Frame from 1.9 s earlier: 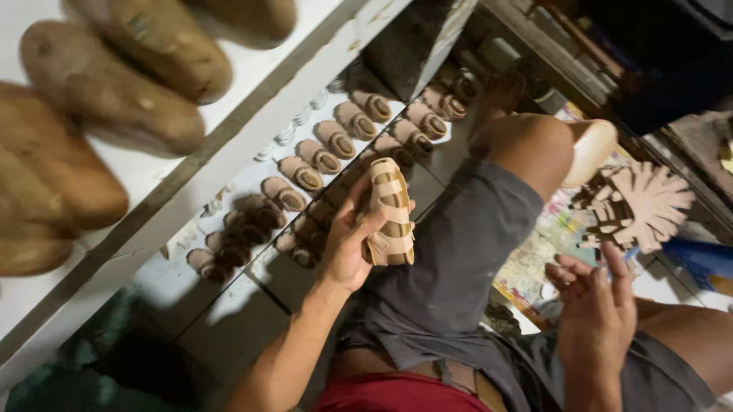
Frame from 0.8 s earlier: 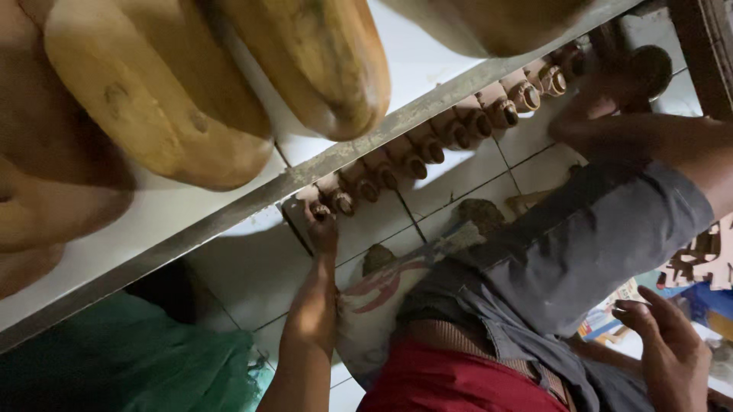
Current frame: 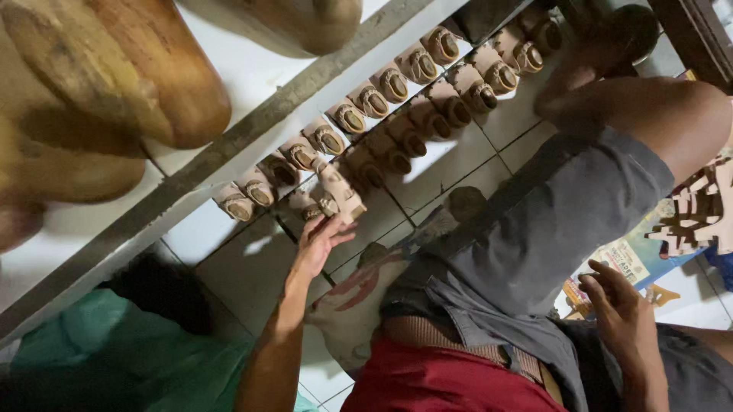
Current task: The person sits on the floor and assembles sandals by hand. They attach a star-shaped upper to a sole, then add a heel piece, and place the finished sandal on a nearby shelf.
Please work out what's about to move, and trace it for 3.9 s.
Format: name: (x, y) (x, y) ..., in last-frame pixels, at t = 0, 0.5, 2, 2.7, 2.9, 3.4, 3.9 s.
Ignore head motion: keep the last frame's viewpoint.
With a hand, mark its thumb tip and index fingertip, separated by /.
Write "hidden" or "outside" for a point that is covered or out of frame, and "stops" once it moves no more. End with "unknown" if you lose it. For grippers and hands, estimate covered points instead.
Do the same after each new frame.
strappy beige sandal on a last: (337, 191) (320, 204) (333, 237) hidden hidden hidden hidden
left hand: (346, 207)/(355, 204) (334, 193)/(332, 193) (423, 199)/(419, 175) unknown
right hand: (587, 275)/(591, 259) (587, 285)/(592, 267) (642, 260)/(661, 221) outside outside outside outside

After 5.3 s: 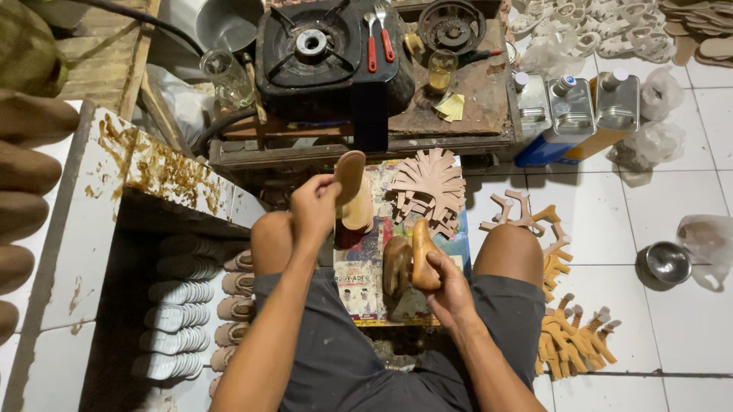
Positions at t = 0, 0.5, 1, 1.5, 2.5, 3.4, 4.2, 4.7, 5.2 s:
golden wooden shoe last: (424, 254) (372, 272) (375, 313) (382, 317) (445, 399) (441, 312) (395, 292) (412, 249) (441, 163)
tan oval sole: (348, 177) (352, 231) (363, 259) (379, 248) (453, 325) (434, 251) (377, 246) hidden hidden
star-shaped beige upper: hidden hidden hidden hidden (429, 191) (429, 191) (429, 191) (431, 157) (435, 135)
left hand: (341, 179)/(344, 173) (383, 305)/(346, 258) (385, 378)/(344, 269) (397, 384)/(349, 272) outside/(438, 334) (461, 394)/(420, 275) (410, 328)/(373, 248) (418, 261)/(394, 220) (457, 172)/(435, 139)
right hand: (429, 247)/(418, 232) (374, 304)/(389, 261) (397, 347)/(420, 306) (403, 348)/(422, 314) (483, 354)/(433, 322) (475, 335)/(468, 298) (421, 338)/(439, 296) (423, 180)/(430, 159) (440, 145)/(435, 146)

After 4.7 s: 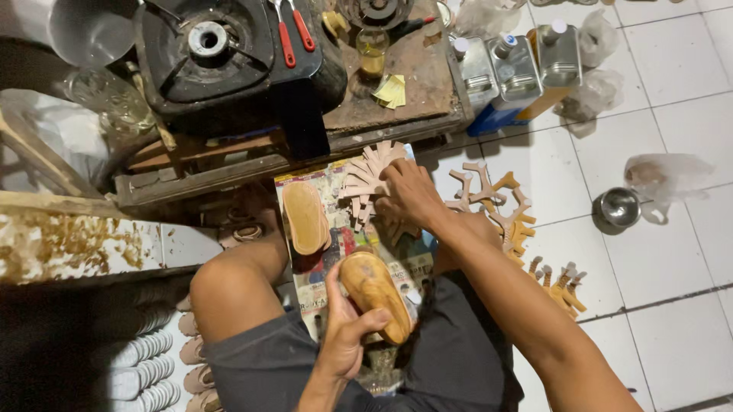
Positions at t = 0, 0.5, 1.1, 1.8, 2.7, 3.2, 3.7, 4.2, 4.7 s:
golden wooden shoe last: (376, 295) (391, 179) (387, 193) outside outside outside outside outside outside
star-shaped beige upper: (378, 174) (378, 143) (497, 192) outside (449, 375) outside outside outside outside
left hand: (386, 315)/(350, 258) (411, 192)/(379, 147) (401, 208)/(361, 157) outside/(406, 363) outside/(345, 339) outside/(366, 387) outside outside outside
right hand: (375, 199)/(378, 173) (387, 151)/(381, 152) (502, 196)/(498, 183) outside/(499, 400) (452, 369)/(452, 355) outside/(437, 346) outside outside outside

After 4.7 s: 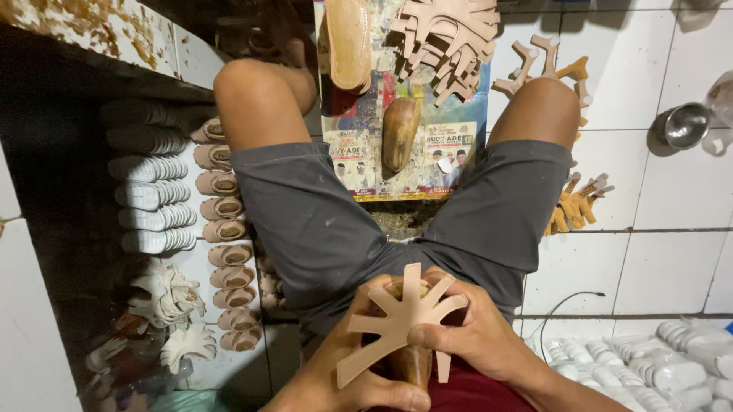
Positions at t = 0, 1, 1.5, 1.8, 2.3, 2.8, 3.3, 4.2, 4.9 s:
golden wooden shoe last: (409, 353) (409, 362) (406, 365) (405, 366) (405, 365) (406, 367) (405, 368) (403, 384) (399, 386)
star-shaped beige upper: (405, 317) (407, 324) (403, 323) (403, 322) (404, 322) (405, 323) (404, 323) (385, 343) (393, 351)
left hand: (419, 400)/(404, 284) (405, 346)/(401, 304) (399, 348)/(396, 306) (399, 346)/(397, 307) (398, 343)/(399, 302) (401, 351)/(396, 305) (402, 349)/(398, 306) (384, 368)/(373, 311) (377, 368)/(361, 306)
right hand: (419, 334)/(406, 304) (419, 341)/(405, 306) (413, 343)/(392, 297) (415, 341)/(393, 294) (421, 341)/(401, 295) (417, 342)/(403, 308) (415, 343)/(400, 308) (428, 350)/(428, 337) (465, 366)/(457, 369)

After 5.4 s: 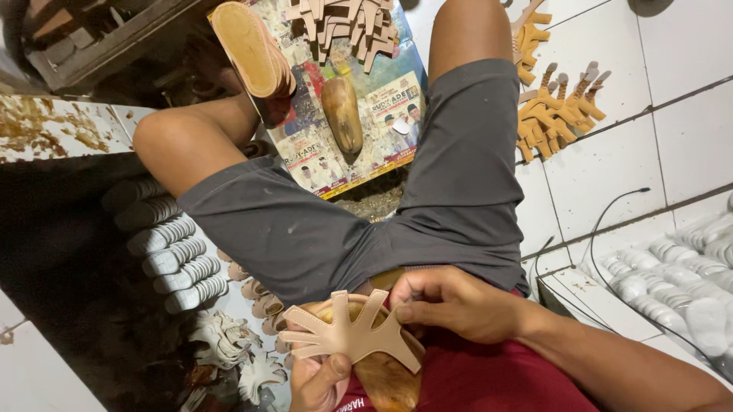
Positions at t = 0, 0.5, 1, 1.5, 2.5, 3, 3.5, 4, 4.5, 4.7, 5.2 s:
golden wooden shoe last: (381, 364) (380, 377) (375, 398) (375, 410) (382, 352) (358, 326) (407, 346) (417, 360) (423, 403) (428, 385) (363, 374)
tan oval sole: hidden hidden hidden hidden hidden hidden hidden hidden (422, 390) (426, 368) (344, 309)
star-shaped beige upper: (353, 333) (354, 351) (351, 375) (359, 364) (381, 299) (344, 287) (406, 311) (423, 336) (440, 377) (448, 397) (354, 341)
left hand: (340, 358)/(319, 300) (337, 378)/(330, 320) (363, 400)/(332, 334) (357, 411)/(345, 326) (346, 321)/(348, 308) (325, 300)/(331, 264) (360, 324)/(372, 321) (374, 343)/(386, 334) outside/(424, 370) (357, 389)/(374, 299) (345, 351)/(339, 316)
right hand: (402, 312)/(397, 319) (394, 323)/(391, 325) (393, 357)/(327, 265) (373, 386)/(358, 332) (390, 314)/(374, 266) (337, 316)/(328, 277) (432, 308)/(403, 277) (456, 347)/(429, 307) outside/(453, 399) (441, 377)/(406, 332) (371, 364)/(339, 277)

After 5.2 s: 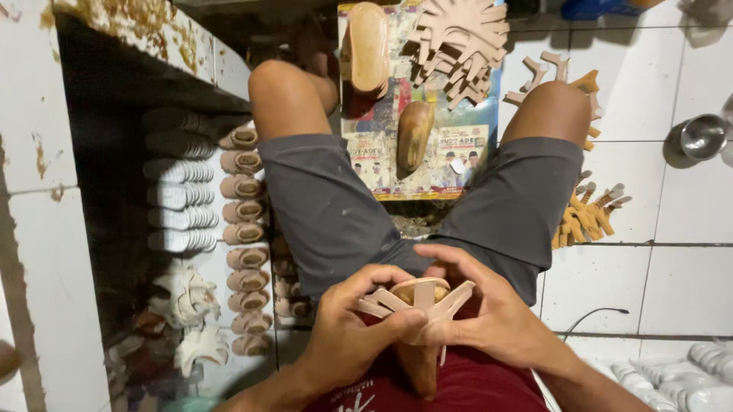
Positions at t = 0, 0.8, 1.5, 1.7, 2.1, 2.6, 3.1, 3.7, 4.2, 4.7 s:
golden wooden shoe last: (419, 346) (430, 337) (428, 347) (424, 348) (421, 350) (425, 351) (427, 346) (427, 355) (411, 333) (403, 339)
star-shaped beige upper: (419, 314) (436, 313) (435, 323) (434, 321) (431, 323) (437, 333) (436, 347) (434, 359) (414, 309) (398, 311)
left hand: (415, 318)/(412, 288) (433, 324)/(427, 293) (426, 336)/(423, 299) (423, 336)/(421, 297) (423, 340)/(420, 301) (429, 350)/(426, 309) (427, 365)/(419, 320) (422, 375)/(419, 331) (405, 320)/(398, 271) (376, 314)/(374, 280)
right hand: (429, 340)/(417, 257) (434, 274)/(443, 282) (441, 278)/(431, 276) (447, 288)/(450, 264) (458, 315)/(441, 284) (460, 307)/(445, 295) (465, 347)/(445, 323) (458, 358)/(446, 333) (483, 285)/(434, 255) (434, 284)/(426, 283)

